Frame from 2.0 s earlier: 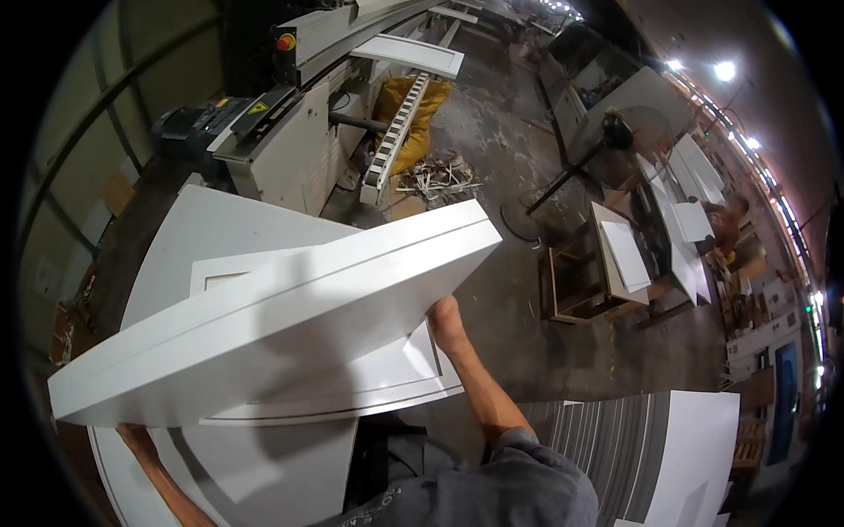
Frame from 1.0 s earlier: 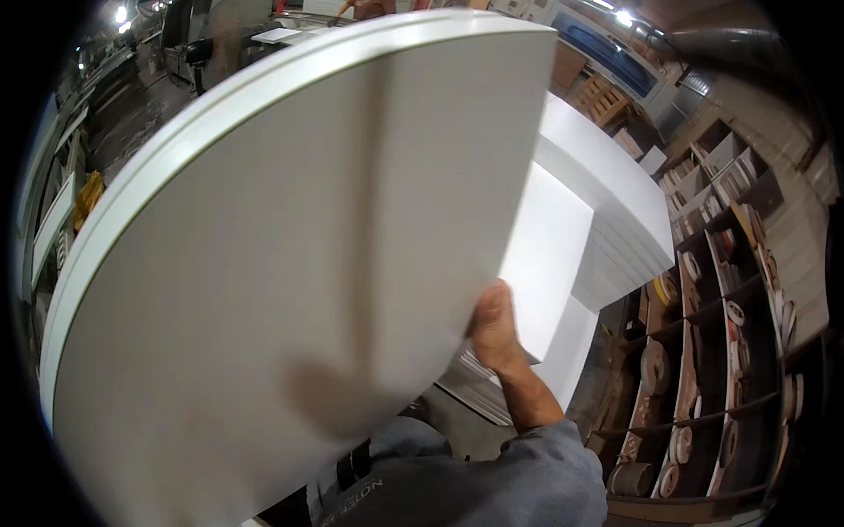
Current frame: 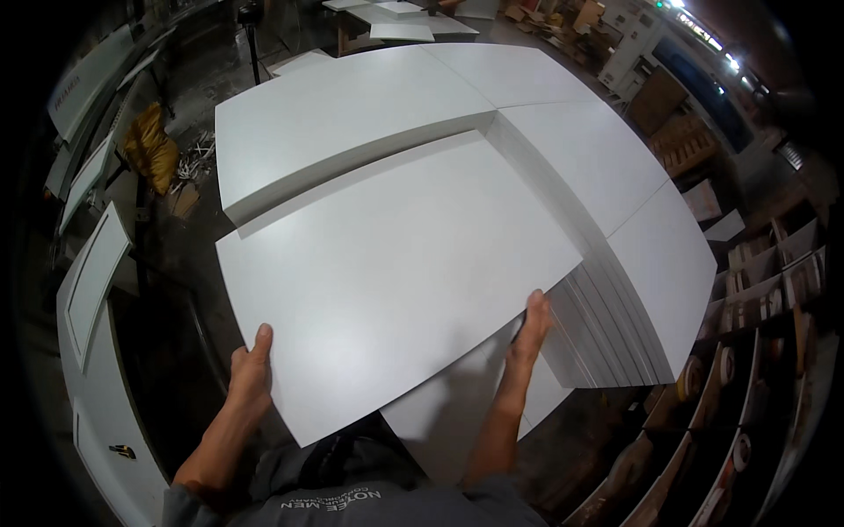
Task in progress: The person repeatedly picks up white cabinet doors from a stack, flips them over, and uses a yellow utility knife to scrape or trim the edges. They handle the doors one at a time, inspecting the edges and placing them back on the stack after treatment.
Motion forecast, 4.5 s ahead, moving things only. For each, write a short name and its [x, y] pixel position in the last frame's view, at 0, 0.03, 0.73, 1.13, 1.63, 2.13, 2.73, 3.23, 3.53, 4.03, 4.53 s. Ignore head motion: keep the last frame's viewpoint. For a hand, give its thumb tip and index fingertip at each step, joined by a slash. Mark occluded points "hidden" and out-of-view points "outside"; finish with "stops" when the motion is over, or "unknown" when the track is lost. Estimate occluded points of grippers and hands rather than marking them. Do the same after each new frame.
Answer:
pair of white cabinet doors: [389, 270] [391, 268] [346, 244] stops
white cabinet door: [95, 279] [95, 279] [95, 279] [95, 279] [74, 282] [56, 297] [56, 297] [56, 297] [73, 263] [107, 215] [100, 217]
white cabinet door: [87, 182] [87, 182] [87, 182] [87, 182] [87, 182] [61, 223] [71, 252] [60, 252] [84, 292] [55, 268] [64, 278]
left hand: [267, 326]/[274, 340] [268, 323]/[276, 336] [248, 336]/[262, 333] [114, 309]/[131, 311] [99, 317]/[106, 315] [70, 269]/[77, 271] [74, 275]/[80, 277] [81, 268]/[82, 266] [58, 333]/[53, 330] [80, 354]/[83, 370] [70, 350]/[81, 373]
right hand: [535, 290]/[542, 282] [533, 287]/[540, 278] [357, 309]/[379, 288] [212, 315]/[227, 318] [126, 254]/[135, 261] [98, 193]/[103, 195] [98, 181]/[100, 186] [66, 194]/[64, 186] [100, 241]/[91, 250] [117, 237]/[132, 244] [125, 225]/[139, 232]

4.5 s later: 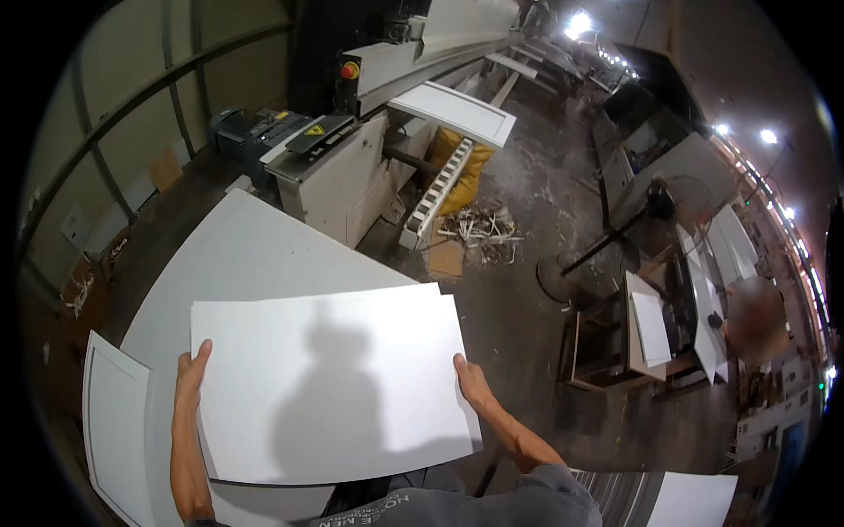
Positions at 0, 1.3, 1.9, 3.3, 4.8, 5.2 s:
white cabinet door: [447, 316] [354, 296] outside hidden hidden hidden
white cabinet door: [330, 386] [338, 363] outside hidden hidden hidden
left hand: [202, 346]/[192, 358] [133, 383]/[145, 362] [233, 463]/[269, 435] outside outside/[439, 526] [333, 302]/[341, 305]
right hand: [459, 358]/[462, 380] [482, 391]/[467, 376] unknown

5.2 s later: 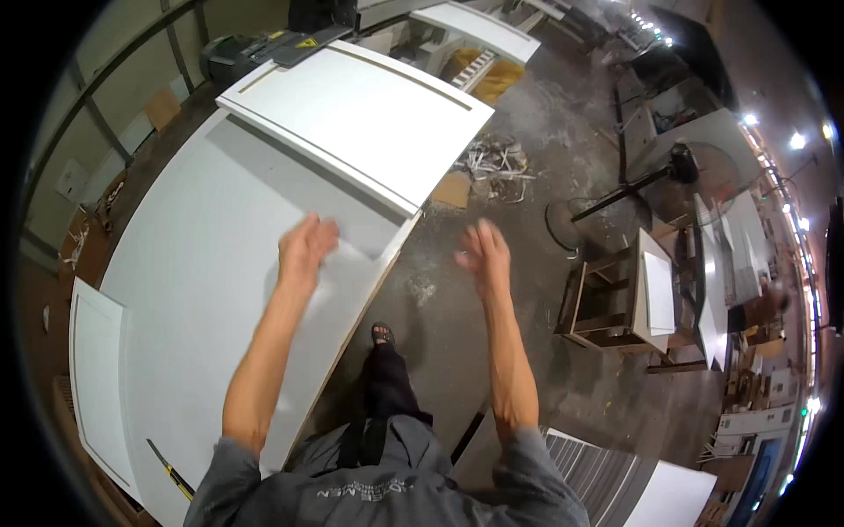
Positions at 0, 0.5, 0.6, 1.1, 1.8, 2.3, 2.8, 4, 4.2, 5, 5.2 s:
white cabinet door: [359, 119] [374, 118] [367, 126] [298, 243] [310, 269] [362, 283] stops
white cabinet door: [477, 29] [477, 29] [477, 29] [477, 29] [477, 29] [477, 29] [363, 140] [275, 336] [253, 354] [255, 335] [259, 338]
yellow utility knife: [174, 474] [174, 474] [174, 474] [174, 474] [174, 474] [174, 474] [174, 474] [167, 459] [168, 455] [384, 436] [393, 429]
left hand: [310, 214]/[321, 218] [309, 152]/[309, 158] [300, 172]/[301, 176] [275, 311]/[275, 306] [278, 335]/[275, 327] [272, 304]/[274, 301] [299, 150]/[305, 158] [179, 469]/[166, 468] [182, 464]/[169, 461] [418, 441]/[382, 441] [424, 430]/[390, 433]
right hand: [480, 229]/[480, 225] [481, 126]/[471, 135] [481, 125]/[472, 133] [462, 202]/[449, 203] [444, 238]/[433, 242] [480, 170]/[470, 176] [447, 167]/[444, 177] [337, 435]/[337, 423] [306, 445]/[301, 443] [352, 390]/[332, 387] [351, 388]/[333, 384]

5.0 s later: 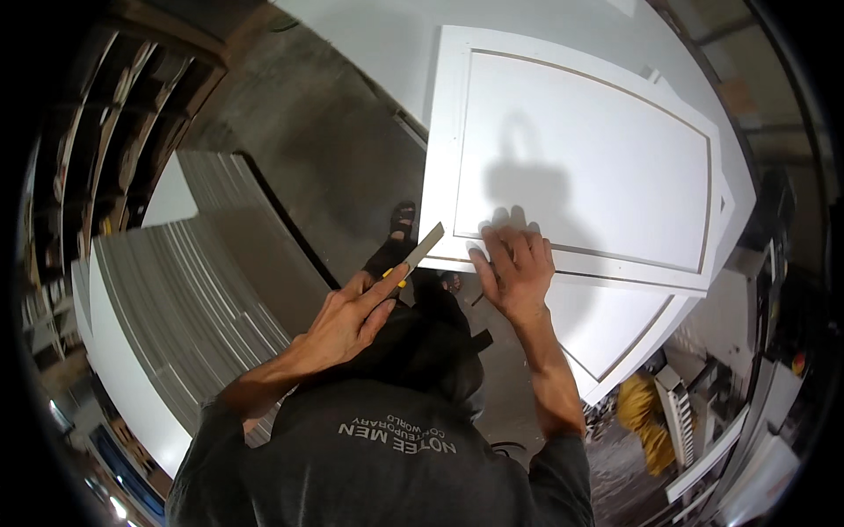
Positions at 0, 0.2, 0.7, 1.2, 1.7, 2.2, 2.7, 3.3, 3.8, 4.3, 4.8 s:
white cabinet door: [580, 165] [580, 174] [576, 180] [569, 173] [566, 172] [565, 169] [566, 181] [567, 187] [565, 179] stops
yellow utility knife: [406, 266] [409, 279] [414, 263] [413, 262] [415, 219] [419, 183] [416, 94] [423, 239] [420, 138] [367, 50] [389, 88]
left hand: [386, 306]/[403, 265] [395, 314]/[408, 276] [403, 299]/[415, 258] [402, 300]/[416, 257] [411, 250]/[423, 211] [416, 215]/[429, 181] [419, 111]/[428, 84] [415, 270]/[424, 229] [418, 160]/[426, 129] [378, 75]/[377, 42] [400, 100]/[429, 73]
right hand: [476, 253]/[490, 231] [480, 252]/[493, 234] [480, 249]/[491, 235] [482, 249]/[493, 237] [482, 248]/[493, 238] [487, 254]/[496, 244] [497, 284]/[502, 280] [494, 281]/[503, 278] [494, 282]/[503, 279] [503, 288]/[511, 286] [509, 291]/[512, 288]

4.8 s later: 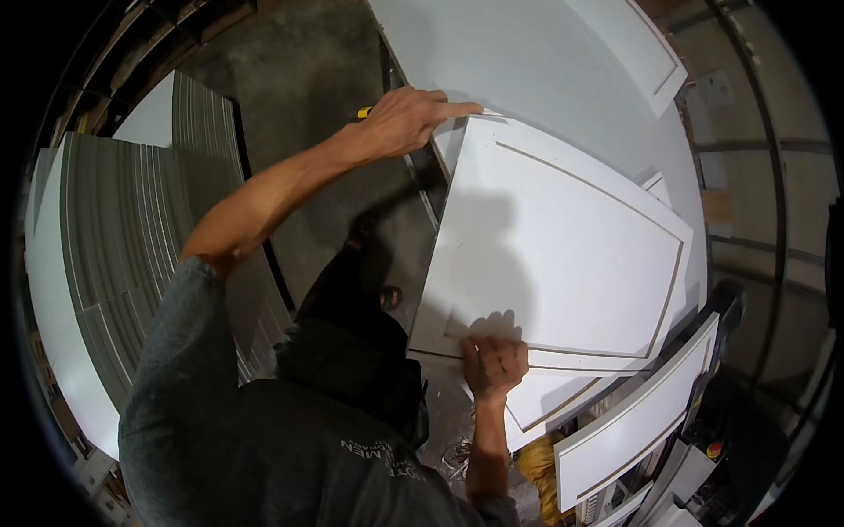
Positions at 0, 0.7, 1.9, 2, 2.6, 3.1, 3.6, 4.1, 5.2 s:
white cabinet door: [561, 253] [569, 252] [591, 258] stops
white cabinet door: [642, 415] [642, 415] [642, 415] [642, 415] [628, 354] [618, 340] [556, 251] [548, 250] [583, 202]
white cabinet door: hidden [667, 479] [667, 479] [667, 479] [667, 479] [667, 479] [667, 479] [667, 479] [629, 405]
yellow utility knife: [442, 113] [441, 129] [388, 18] [403, 12] [437, 3] outside stops
left hand: [436, 124]/[476, 111] [452, 131]/[475, 107] [395, 5]/[393, 9] [408, 2]/[405, 6] [511, 22]/[517, 8] [555, 214]/[544, 222] [511, 156]/[519, 157] [513, 160]/[520, 159] [601, 331]/[594, 314]
right hand: [472, 339]/[478, 339] [475, 343]/[483, 342] [507, 401]/[515, 397] [511, 420]/[516, 411] [541, 413]/[532, 407] [539, 433]/[544, 430] [439, 340]/[444, 333] [422, 339]/[410, 330] [516, 428]/[511, 424]

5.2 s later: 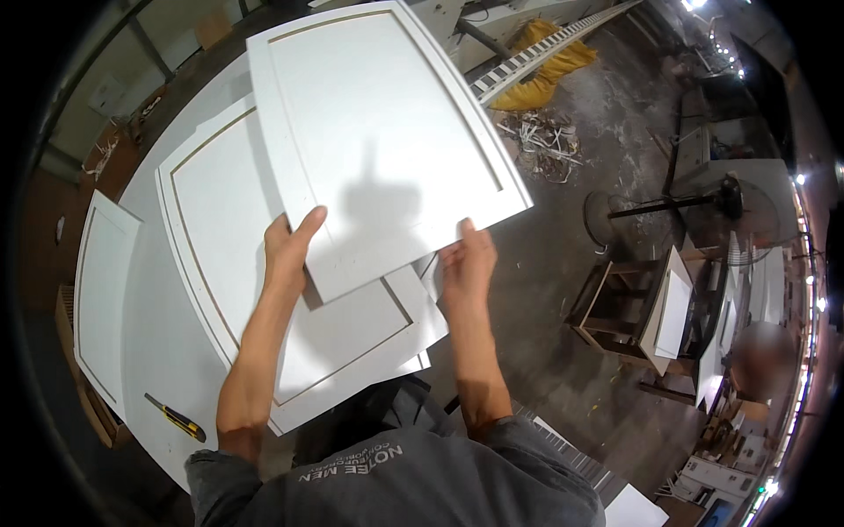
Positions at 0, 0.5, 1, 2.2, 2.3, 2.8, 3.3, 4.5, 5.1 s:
white cabinet door: [244, 257] [244, 257] [244, 257] [293, 223] [289, 221] [278, 285] [267, 284] outside hidden
white cabinet door: [376, 145] [388, 147] [225, 391] [216, 350] [214, 356] [222, 390] [235, 377] outside outside
left hand: [325, 204]/[319, 206] [353, 298]/[368, 296] [198, 423]/[187, 417] [172, 270]/[169, 266] [162, 279]/[160, 269] [102, 302]/[106, 276] [100, 298]/[101, 272] [242, 464]/[239, 441] [336, 526]/[324, 513]
right hand: [463, 221]/[461, 225] [590, 342]/[640, 278] [347, 446]/[319, 445] [393, 394]/[406, 391] [388, 394]/[403, 392] [399, 412]/[431, 380] [373, 424]/[391, 381] outside outside

